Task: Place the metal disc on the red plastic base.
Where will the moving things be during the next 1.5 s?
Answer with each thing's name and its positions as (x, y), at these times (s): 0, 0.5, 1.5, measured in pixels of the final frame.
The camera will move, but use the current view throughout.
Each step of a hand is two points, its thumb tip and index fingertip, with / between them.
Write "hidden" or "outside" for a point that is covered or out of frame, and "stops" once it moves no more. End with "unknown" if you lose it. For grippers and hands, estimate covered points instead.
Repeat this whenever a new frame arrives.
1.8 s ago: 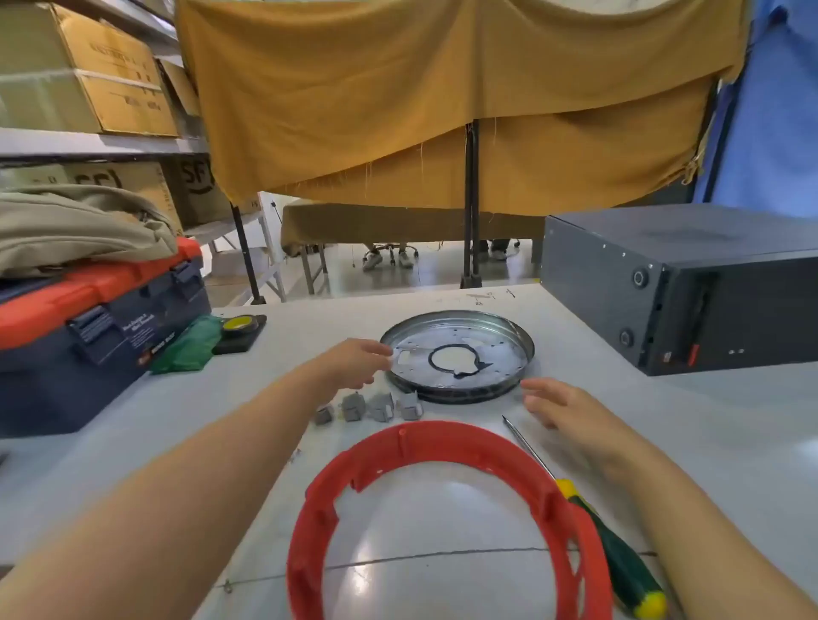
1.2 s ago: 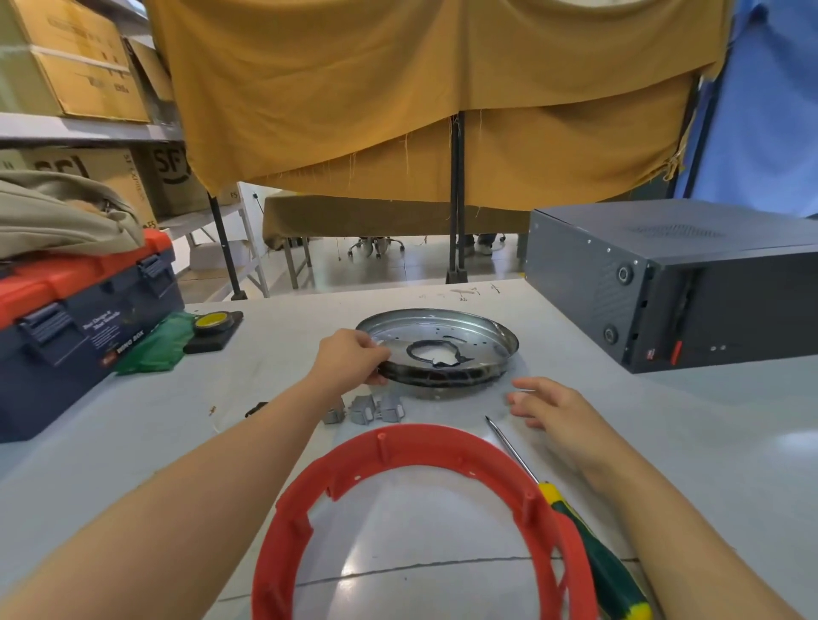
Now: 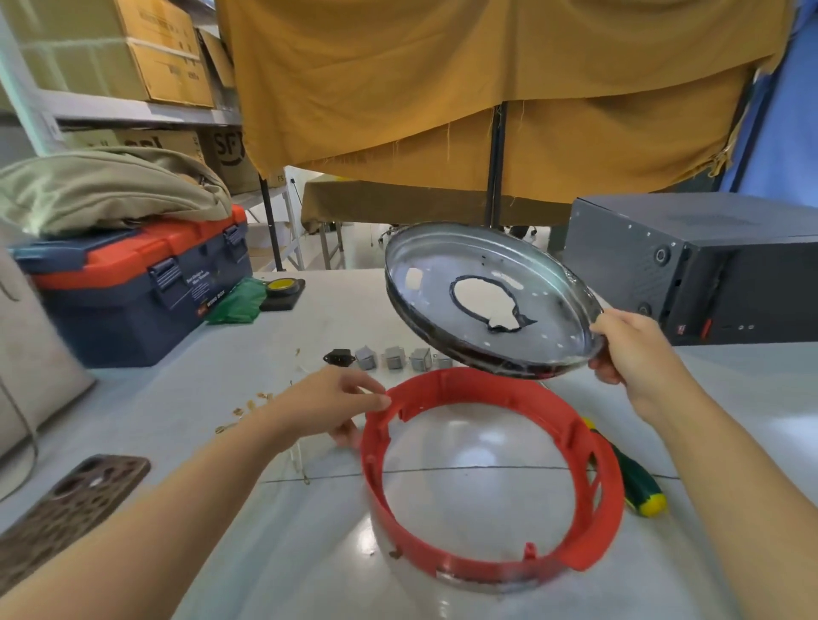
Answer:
round metal disc with holes: (492, 302) (482, 353) (485, 405)
red plastic ring base: (488, 476) (464, 431) (457, 484)
left hand: (389, 398)/(392, 397) (359, 408)/(370, 394) (371, 369)/(387, 361)
right hand: (597, 331)/(601, 340) (591, 350)/(605, 355) (573, 367)/(551, 371)

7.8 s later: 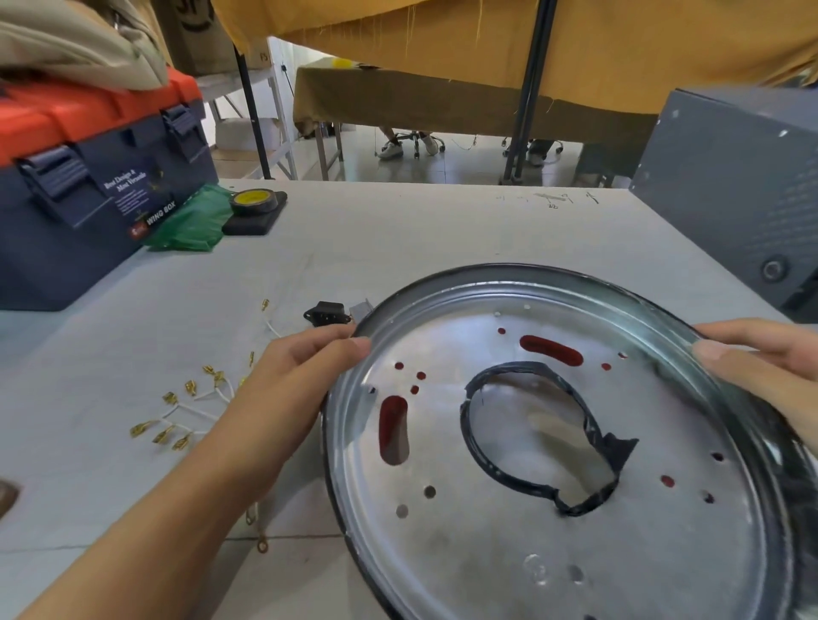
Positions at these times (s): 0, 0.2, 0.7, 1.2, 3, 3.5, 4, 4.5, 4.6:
round metal disc with holes: hidden (546, 448) (556, 444) (548, 471) hidden hidden hidden (581, 477) (579, 476)

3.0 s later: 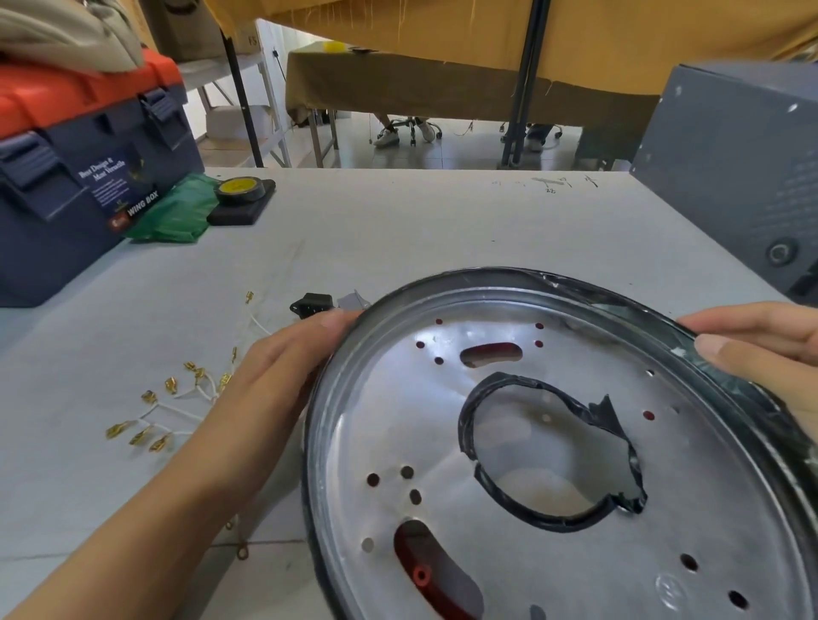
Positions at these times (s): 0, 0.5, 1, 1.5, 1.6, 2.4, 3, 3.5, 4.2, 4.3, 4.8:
round metal disc with holes: hidden hidden hidden (580, 474) (577, 473) (569, 485) (568, 489) (578, 502) (582, 523) (575, 522) (554, 529)

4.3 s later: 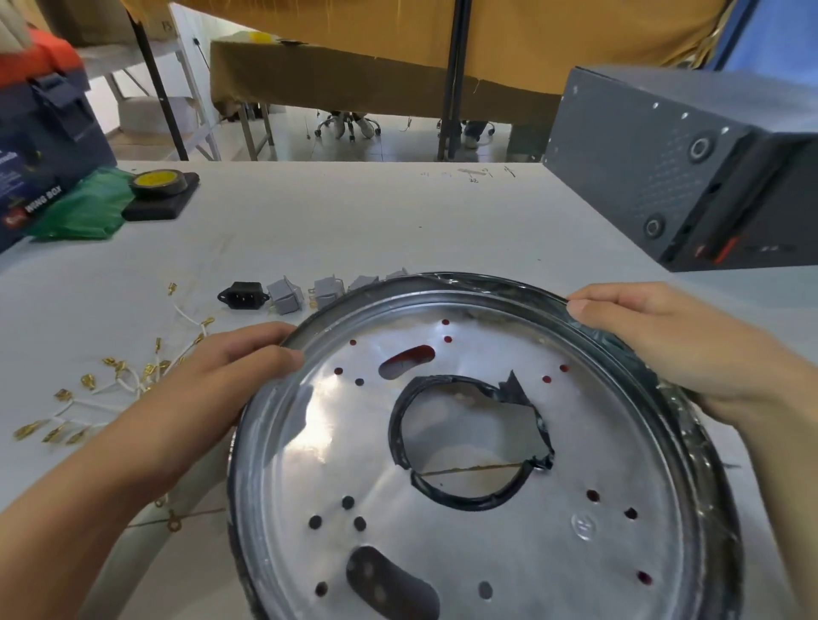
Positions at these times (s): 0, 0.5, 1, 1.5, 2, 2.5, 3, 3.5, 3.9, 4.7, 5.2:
round metal disc with holes: (481, 454) (462, 461) (478, 465) (477, 467) (464, 469) (472, 465) (478, 465) (470, 465) (467, 467) (479, 471) (487, 493)
left hand: (317, 357)/(333, 348) (300, 364)/(314, 326) (292, 342)/(306, 340) (309, 356)/(320, 347) (281, 384)/(326, 347) (293, 369)/(331, 341) (296, 367)/(335, 348) (291, 362)/(337, 342) (286, 362)/(340, 334) (301, 360)/(339, 347) (296, 348)/(306, 334)
right hand: (558, 307)/(542, 329) (560, 304)/(554, 341) (562, 313)/(601, 349) (559, 314)/(572, 360) (568, 309)/(529, 331) (562, 310)/(533, 319) (563, 315)/(537, 320) (558, 316)/(534, 323) (556, 317)/(533, 322) (558, 308)/(536, 282) (410, 498)/(429, 508)

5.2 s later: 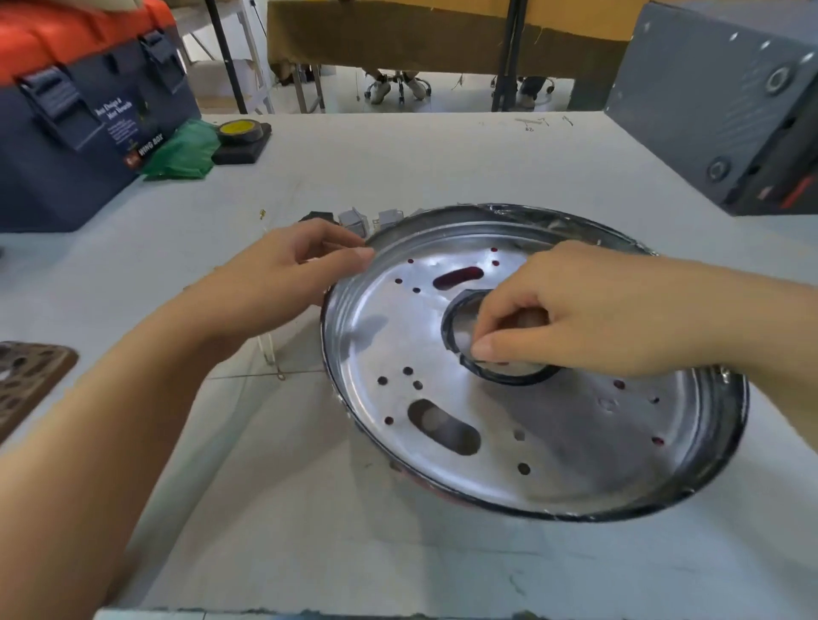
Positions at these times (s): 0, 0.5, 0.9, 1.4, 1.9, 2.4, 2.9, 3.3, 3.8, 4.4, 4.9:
round metal disc with holes: (527, 360) (515, 353) (522, 351) (533, 346) (544, 322) (521, 355) (513, 362) (515, 364) (521, 363) (522, 355) (522, 355)
red plastic ring base: hidden (495, 424) (495, 424) (495, 424) (507, 402) (497, 427) (494, 434) (500, 440) stops
left hand: (374, 245)/(379, 240) (354, 273)/(388, 290) (348, 284)/(385, 269) (353, 285)/(387, 267) (341, 261)/(390, 269) (327, 262)/(361, 310) (346, 291)/(383, 273) (347, 269)/(373, 259) (349, 287)/(366, 303) (302, 239)/(346, 239) (255, 273)/(270, 271)
right hand: (466, 344)/(478, 369) (441, 349)/(482, 375) (450, 348)/(492, 371) (464, 349)/(502, 370) (490, 331)/(512, 349) (446, 345)/(471, 371) (441, 346)/(470, 378) (442, 348)/(472, 376) (443, 349)/(463, 378) (454, 295)/(471, 338) (489, 348)/(460, 332)

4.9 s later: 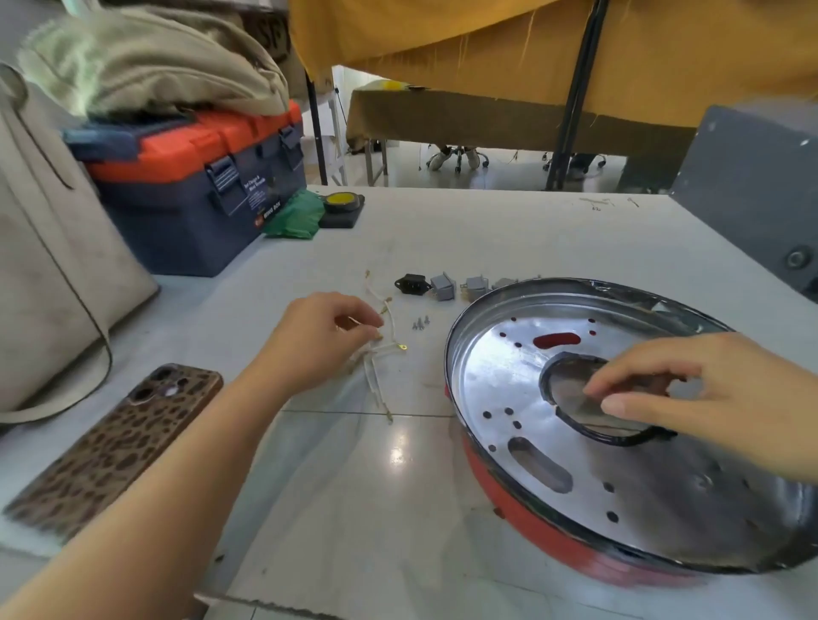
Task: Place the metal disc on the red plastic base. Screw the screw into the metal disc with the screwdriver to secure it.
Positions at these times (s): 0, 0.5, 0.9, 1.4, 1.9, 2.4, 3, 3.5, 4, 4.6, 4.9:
small screw: (417, 325) (417, 323) hidden hidden hidden (575, 320) (527, 393) (508, 441) (499, 396) stops
slim silver screwdriver: hidden hidden hidden hidden hidden outside (653, 316) (618, 365) (625, 361) (616, 377) (610, 381)
left hand: (371, 323)/(383, 323) (413, 319)/(413, 322) (439, 283)/(434, 288) (519, 311)/(529, 309) (539, 314)/(555, 306) (561, 322)/(576, 310) (528, 393)/(547, 394) (508, 431)/(530, 441) (510, 404)/(521, 395) (493, 396)/(508, 404) (505, 398)/(519, 401)
right hand: (607, 408)/(572, 392) (597, 403)/(577, 383) (764, 340)/(758, 342) (758, 402)/(746, 400) (747, 391)/(756, 409) (803, 273)/(776, 274) (626, 318)/(580, 346) (588, 366)/(553, 399) (601, 364)/(556, 391) (576, 417)/(562, 403) (570, 429)/(567, 404)

